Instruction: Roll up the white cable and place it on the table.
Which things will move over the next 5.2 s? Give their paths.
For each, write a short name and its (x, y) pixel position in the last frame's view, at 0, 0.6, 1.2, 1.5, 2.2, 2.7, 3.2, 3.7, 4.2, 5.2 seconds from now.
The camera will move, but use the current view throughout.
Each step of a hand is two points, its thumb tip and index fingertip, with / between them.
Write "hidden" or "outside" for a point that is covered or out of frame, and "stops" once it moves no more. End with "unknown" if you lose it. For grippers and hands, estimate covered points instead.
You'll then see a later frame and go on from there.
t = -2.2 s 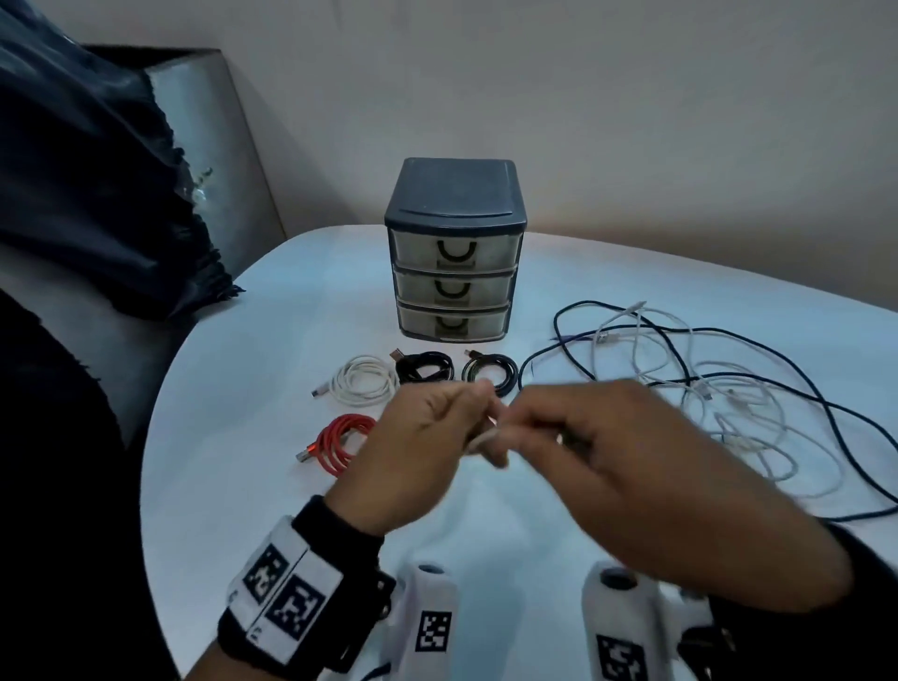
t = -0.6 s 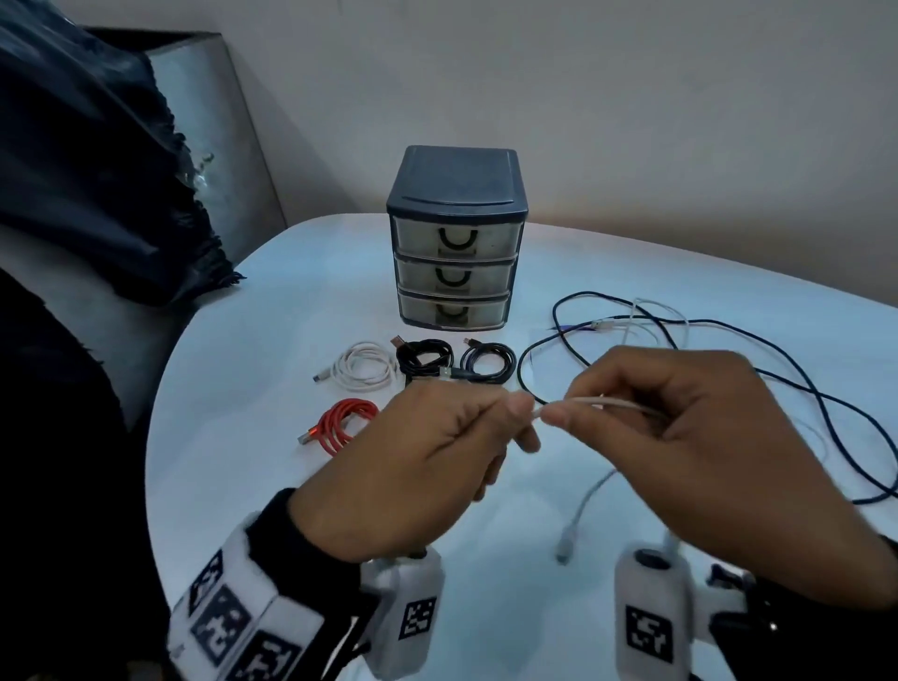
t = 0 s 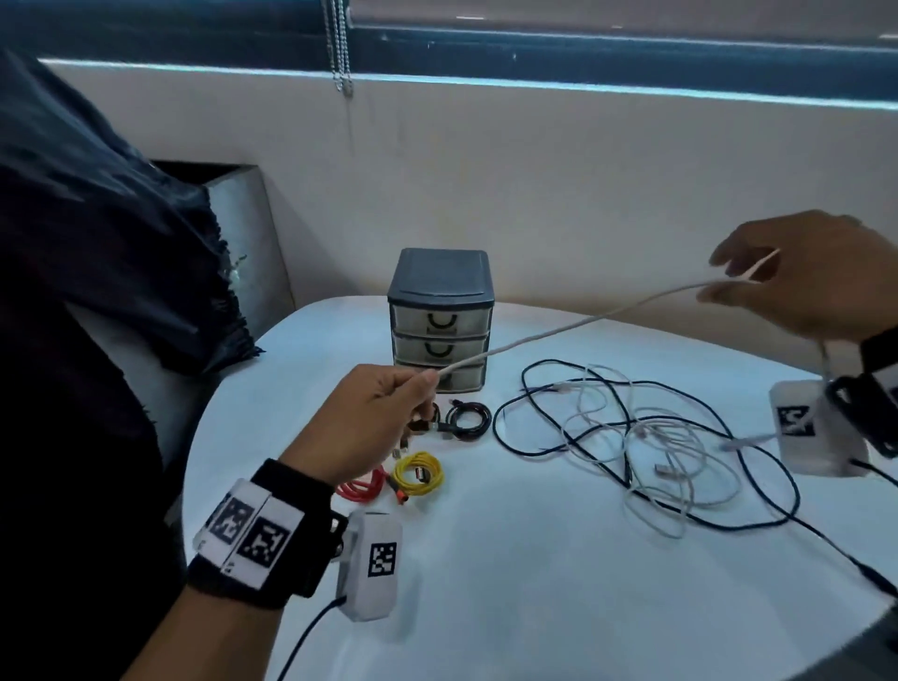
grayish white cable: (596, 317) (513, 445) (417, 391) (463, 447) (456, 458) (472, 470) (472, 481) (460, 465) (470, 452) (417, 418)
left hand: (430, 368)/(424, 421) (452, 378)/(441, 429) (390, 361)/(431, 356) (459, 421)/(472, 459) (458, 431)/(473, 480) (464, 419)/(463, 462) (460, 419)/(461, 471) (442, 406)/(440, 457) (449, 404)/(471, 446) (402, 389)/(415, 427)
right hand: (689, 294)/(709, 275) (560, 364)/(539, 350) (445, 456)/(453, 488) (478, 441)/(471, 458) (477, 433)/(464, 452) (489, 423)/(471, 433) (497, 464)/(498, 475) (487, 448)/(478, 451) (477, 442)/(459, 467) (491, 452)/(503, 467)

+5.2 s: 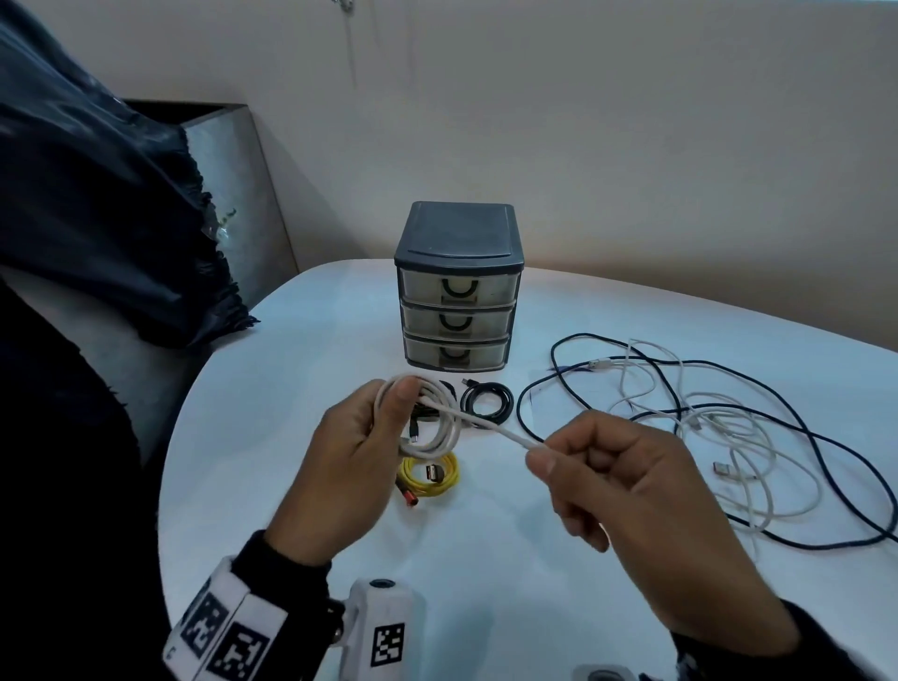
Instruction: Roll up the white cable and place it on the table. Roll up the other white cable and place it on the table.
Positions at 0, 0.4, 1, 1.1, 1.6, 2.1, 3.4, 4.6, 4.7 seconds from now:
grayish white cable: (428, 418) (480, 443) (485, 464) (477, 460) (482, 482) (501, 470) (493, 460) stops
thick white USB cable: (738, 456) (738, 456) (738, 456) (738, 456) (738, 456) (738, 456) (738, 456) (773, 463) (793, 460)
left hand: (408, 378)/(426, 427) (449, 401)/(468, 460) (468, 414)/(500, 413) (460, 416)/(494, 410) (473, 422)/(503, 440) (487, 418)/(514, 407) (437, 402)/(438, 392) (782, 463)/(718, 462) (771, 432)/(745, 439)
right hand: (527, 469)/(543, 488) (497, 439)/(480, 440) (513, 439)/(490, 445) (520, 433)/(497, 452) (522, 455)/(506, 459) (526, 439)/(492, 446) (533, 456)/(533, 466) (879, 464)/(862, 496) (873, 462)/(857, 494)

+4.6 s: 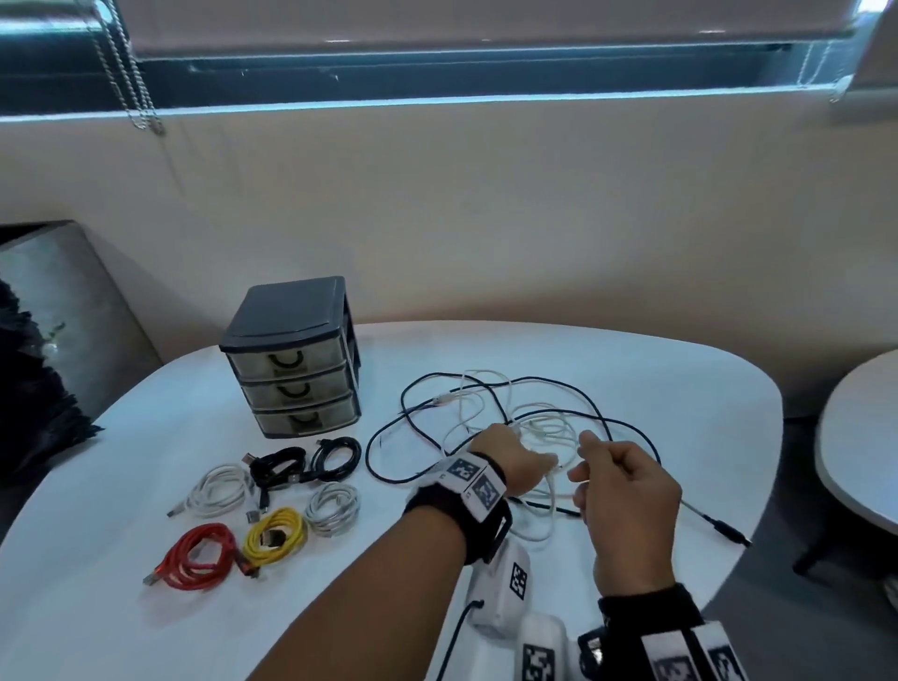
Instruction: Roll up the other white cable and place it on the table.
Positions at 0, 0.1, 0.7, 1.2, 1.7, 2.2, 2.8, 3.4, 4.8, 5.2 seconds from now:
thick white USB cable: (544, 452) (552, 447) (425, 149) (277, 411) (318, 396) (225, 425) (267, 465) (164, 585) (213, 570) (221, 557)
left hand: (558, 450)/(524, 462) (545, 428)/(533, 438) (372, 87)/(392, 116) (333, 383)/(360, 373) (253, 452)/(269, 494) (260, 475)/(294, 508) (225, 472)/(224, 513) (193, 468)/(227, 474) (279, 520)/(300, 564) (236, 524)/(263, 564)
right hand: (589, 435)/(582, 463) (587, 435)/(580, 462) (546, 377)/(535, 401) (313, 441)/(291, 471) (517, 338)/(491, 351) (286, 460)/(312, 469) (370, 472)/(358, 470) (257, 612)/(268, 639) (303, 508)/(306, 532) (376, 445)/(350, 457)

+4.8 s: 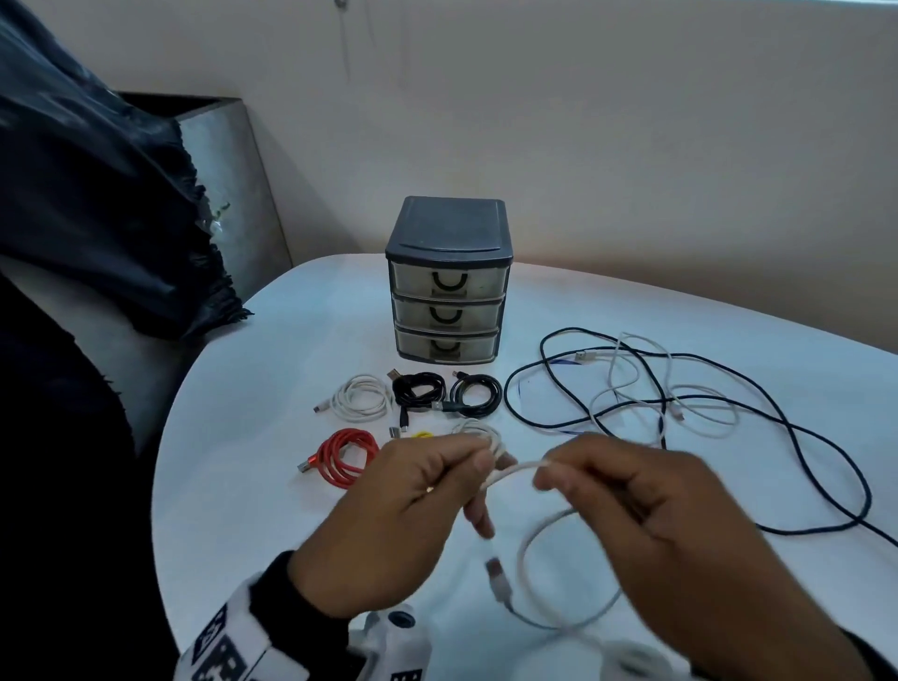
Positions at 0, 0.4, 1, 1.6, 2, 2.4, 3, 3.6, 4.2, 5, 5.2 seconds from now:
thick white USB cable: (530, 520) (575, 517) (509, 424) (450, 462) (542, 457) (494, 433) (330, 323) (466, 448) (443, 441) (485, 463) (487, 459)
left hand: (489, 456)/(505, 508) (473, 455)/(487, 503) (451, 395)/(472, 439) (446, 392)/(462, 442) (524, 470)/(525, 543) (442, 396)/(468, 433) (254, 333)/(296, 317) (446, 413)/(489, 444) (446, 416)/(440, 482) (458, 415)/(482, 462) (475, 411)/(486, 475)
right hand: (550, 456)/(544, 483) (641, 404)/(589, 409) (524, 449)/(502, 442) (477, 521)/(457, 533) (578, 442)/(552, 445) (584, 444)/(562, 438) (489, 471)/(475, 411) (509, 432)/(475, 415) (477, 517)/(456, 527) (511, 447)/(459, 422) (510, 444)/(466, 431)

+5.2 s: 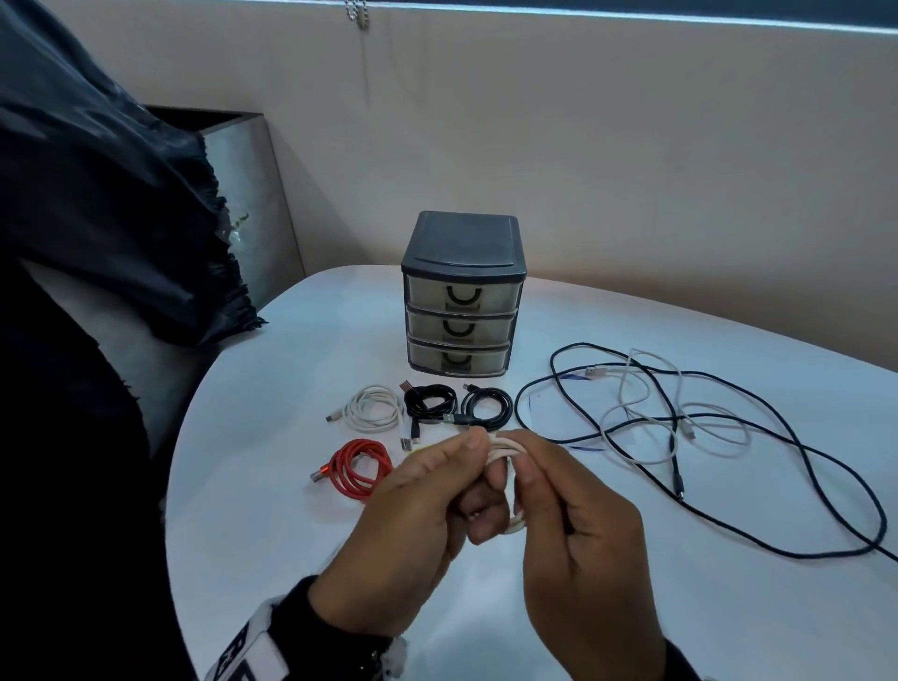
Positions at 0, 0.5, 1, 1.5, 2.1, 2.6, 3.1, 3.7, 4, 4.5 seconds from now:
thick white USB cable: (505, 475) (442, 426) (444, 460) (432, 444) (406, 404) (489, 491) (507, 504) (491, 491) (478, 491) (487, 472)
left hand: (494, 427)/(505, 490) (393, 376)/(395, 433) (455, 433)/(455, 475) (412, 401)/(404, 476) (364, 364)/(412, 399) (478, 447)/(504, 525) (490, 442)/(495, 485) (480, 431)/(481, 472) (473, 421)/(477, 463) (468, 424)/(498, 434)
right hand: (528, 460)/(484, 446) (504, 458)/(470, 431) (480, 565)/(466, 558) (521, 530)/(494, 505) (478, 491)/(463, 502) (520, 499)/(503, 522) (532, 458)/(510, 477) (521, 472)/(509, 486) (489, 490)/(483, 482) (468, 522)/(462, 473)

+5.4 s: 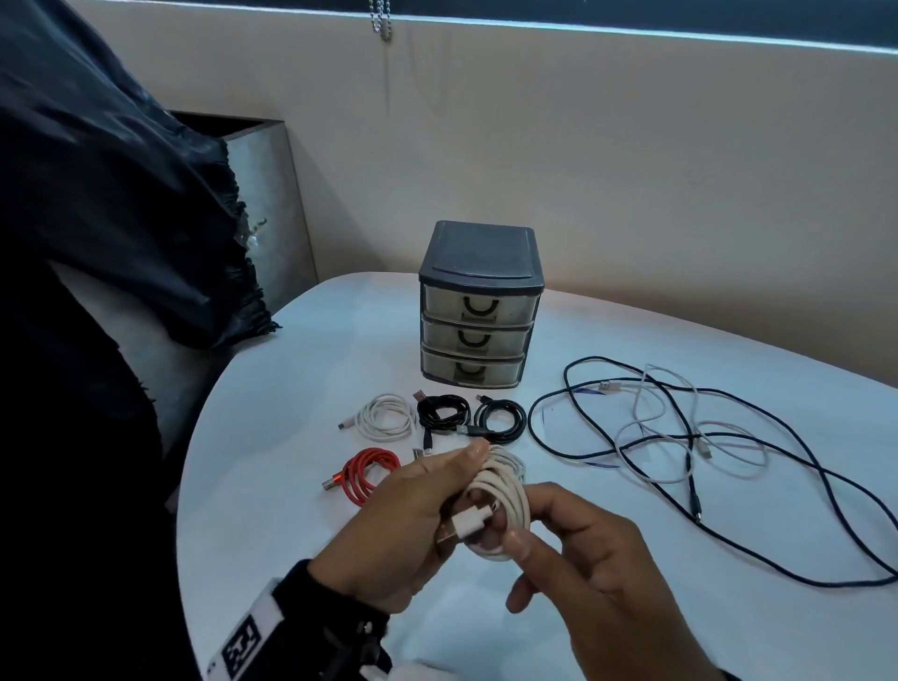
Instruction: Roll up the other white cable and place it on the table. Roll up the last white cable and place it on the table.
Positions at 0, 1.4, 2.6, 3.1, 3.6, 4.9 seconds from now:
thick white USB cable: (494, 508) (526, 508) (442, 565) (335, 543) stops
thin white cable: (666, 423) (666, 423) (666, 423) (666, 423) (666, 423) (825, 255)
left hand: (481, 441)/(498, 497) (528, 442)/(575, 499) (353, 454)/(372, 483) (286, 499)/(297, 519) (516, 480)/(531, 495) (612, 528)/(629, 546)
right hand: (503, 533)/(480, 514) (546, 492)/(523, 461) (455, 541)/(458, 563) (427, 542)/(441, 545) (701, 522)/(721, 513) outside

